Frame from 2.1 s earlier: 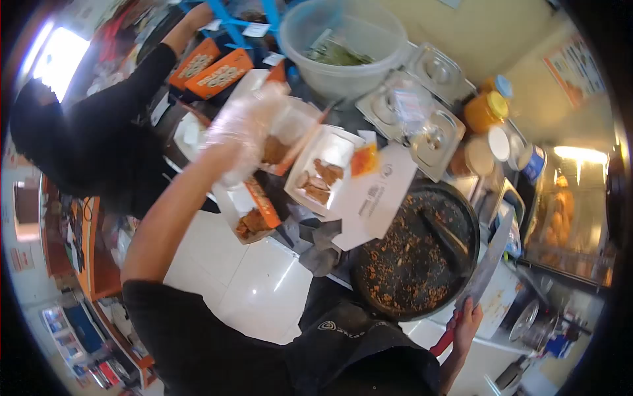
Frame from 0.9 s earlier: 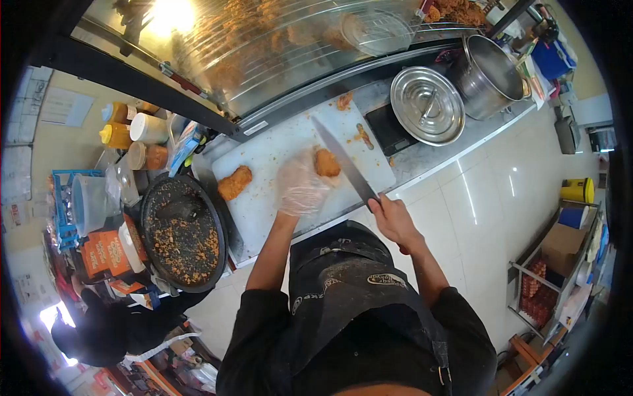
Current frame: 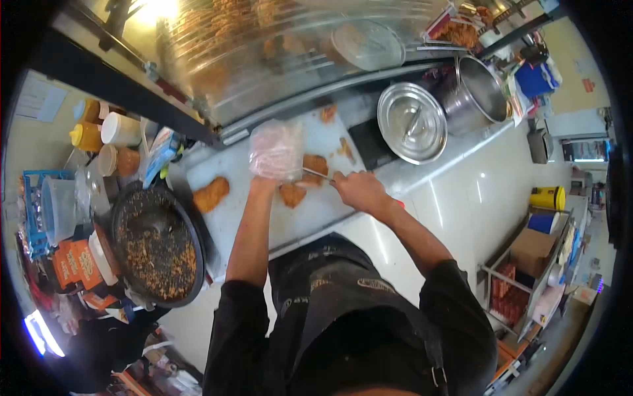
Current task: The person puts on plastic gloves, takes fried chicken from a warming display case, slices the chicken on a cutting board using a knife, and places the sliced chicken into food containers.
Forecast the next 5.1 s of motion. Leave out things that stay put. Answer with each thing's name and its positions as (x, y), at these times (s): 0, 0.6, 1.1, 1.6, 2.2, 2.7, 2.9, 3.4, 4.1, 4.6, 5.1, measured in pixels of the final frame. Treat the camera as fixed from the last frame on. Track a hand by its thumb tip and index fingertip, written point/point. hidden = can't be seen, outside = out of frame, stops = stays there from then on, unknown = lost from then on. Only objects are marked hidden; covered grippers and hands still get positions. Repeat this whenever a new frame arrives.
red-handled knife: (320, 175) (310, 197) (323, 173) (324, 170) (354, 189) (340, 215) (339, 204) (319, 190) (260, 251) (280, 231) (432, 249)
fried chicken cutlet: (308, 176) (308, 176) (308, 176) (308, 176) (308, 176) (323, 172) (312, 163) (117, 289) (91, 292) hidden hidden
left hand: (293, 136)/(291, 129) (278, 161)/(276, 149) (292, 143)/(286, 137) (297, 143)/(289, 140) (311, 229)/(325, 174) (329, 191)/(338, 154) (316, 171)/(319, 148) (110, 306)/(105, 277) (82, 298)/(85, 296) (127, 277)/(121, 260) (547, 54)/(550, 41)
right hand: (338, 185)/(343, 180) (323, 207)/(332, 202) (337, 185)/(342, 177) (337, 173)/(345, 169) (359, 204)/(364, 209) (341, 221)/(344, 233) (347, 218)/(351, 226) (329, 212)/(335, 218) (257, 251)/(265, 257) (277, 243)/(282, 247) (426, 261)/(420, 266)

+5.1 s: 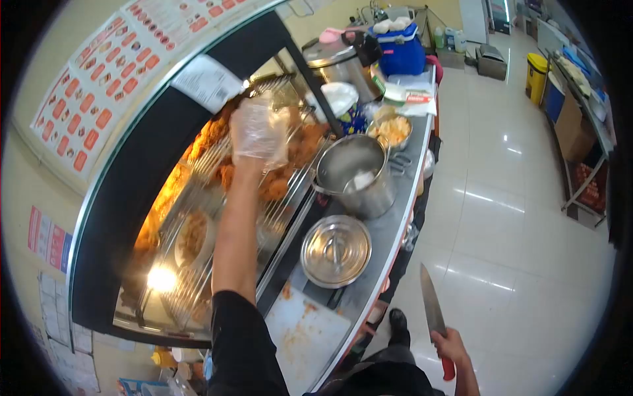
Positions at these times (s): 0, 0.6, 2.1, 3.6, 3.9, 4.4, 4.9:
red-handled knife: (435, 319) (476, 294) (402, 326) (311, 315) (301, 343) (298, 340) (301, 329)
fried chicken cutlet: hidden hidden (250, 370) (294, 332) (284, 344) stops
left hand: (282, 115)/(268, 103) (252, 103)/(245, 99) (267, 370)/(250, 364) (305, 339)/(282, 331) (256, 351)/(247, 346) (268, 333)/(257, 318) (274, 316)/(265, 301)
right hand: (433, 334)/(435, 340) (474, 306)/(473, 313) (401, 331)/(406, 335) (324, 322)/(332, 316) (313, 346)/(320, 341) (307, 340)/(312, 334) (318, 327)/(320, 321)

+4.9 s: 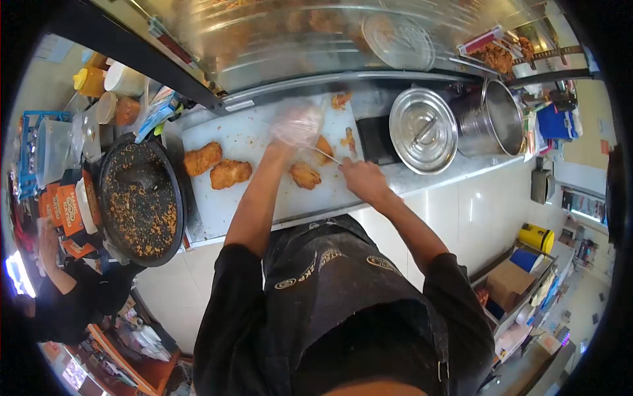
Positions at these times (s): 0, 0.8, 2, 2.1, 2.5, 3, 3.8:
red-handled knife: (328, 157) (330, 146) (343, 216) (336, 215) (375, 187) (336, 168) (244, 235)
fried chicken cutlet: (314, 163) (314, 163) (321, 161) (320, 154) (310, 129) (86, 212) (62, 215)
left hand: (312, 114)/(325, 92) (303, 107)/(312, 86) (315, 185)/(347, 160) (322, 180)/(348, 157) (317, 140)/(312, 135) (81, 231)/(75, 220) (52, 215)/(54, 216)
right hand: (344, 171)/(348, 166) (345, 154)/(349, 151) (340, 225)/(337, 233) (336, 223)/(334, 235) (377, 211)/(375, 221) (335, 197)/(341, 204) (238, 228)/(246, 242)

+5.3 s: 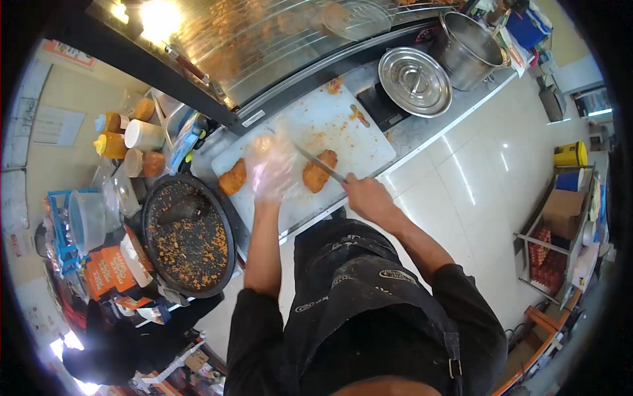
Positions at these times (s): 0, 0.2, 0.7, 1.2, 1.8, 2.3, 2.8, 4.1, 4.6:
red-handled knife: (330, 171) (323, 181) (332, 163) (332, 171) (333, 158) (341, 146) (357, 197) (320, 178) (303, 205)
fried chicken cutlet: (319, 171) (319, 171) (319, 171) (319, 171) (319, 171) (319, 171) (327, 161) (132, 290) (96, 297)
left hand: (300, 144)/(294, 139) (309, 135)/(308, 131) (310, 122)/(310, 120) (304, 119)/(301, 107) (305, 112)/(305, 95) (305, 121)/(290, 107) (343, 180)/(344, 147) (122, 302)/(116, 284) (88, 306)/(84, 294)
right hand: (346, 189)/(352, 186) (338, 181)/(341, 176) (347, 175)/(351, 173) (342, 182)/(352, 179) (346, 168)/(354, 165) (355, 156)/(363, 155) (359, 206)/(359, 216) (321, 191)/(326, 191) (304, 206)/(305, 219)

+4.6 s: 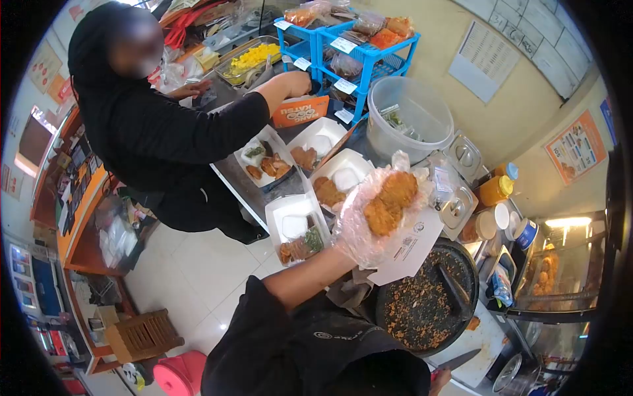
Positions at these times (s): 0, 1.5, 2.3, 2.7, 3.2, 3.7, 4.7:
red-handled knife: (451, 364) (413, 382) (463, 382) (478, 369) (468, 358) (485, 349) (456, 355)
fried chicken cutlet: (473, 323) hidden (478, 328) (474, 351) stops
fried chicken cutlet: (391, 203) (276, 105) hidden hidden hidden hidden hidden
left hand: (376, 182)/(397, 174) (290, 85)/(289, 84) (478, 336)/(482, 326) (482, 352)/(485, 345) (483, 337)/(489, 334) (496, 324)/(500, 320) (480, 321)/(488, 317)
right hand: (449, 365)/(441, 369) (421, 380)/(412, 381) (459, 385)/(452, 386) (473, 377)/(470, 379) (463, 368)/(465, 366) (484, 360)/(484, 357) (449, 367)/(450, 367)

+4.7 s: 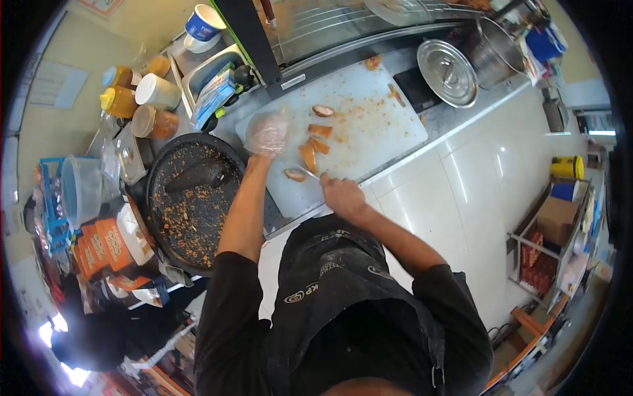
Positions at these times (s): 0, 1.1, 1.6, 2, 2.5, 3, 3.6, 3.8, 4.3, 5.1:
red-handled knife: (311, 174) (351, 125) (371, 173) (345, 195) (372, 164) (361, 171) (329, 195) (327, 197) (329, 180) (186, 230)
fried chicken cutlet: (314, 147) (314, 147) (325, 150) (335, 148) (321, 125) (173, 210) (322, 164) (330, 166) (306, 148) (160, 233)
left hand: (277, 121)/(280, 105) (322, 134)/(310, 84) (322, 165)/(351, 128) (335, 161)/(362, 128) (341, 136)/(331, 121) (179, 207)/(171, 191) (318, 170)/(336, 148) (319, 169)/(336, 154) (312, 166)/(315, 138) (162, 248)/(143, 222)
right hand: (326, 188)/(330, 185) (366, 135)/(371, 134) (376, 185)/(374, 194) (343, 201)/(337, 207) (373, 184)/(374, 186) (361, 170)/(359, 182) (326, 201)/(321, 207) (323, 203)/(321, 211) (332, 194)/(339, 205) (203, 260)/(209, 258)

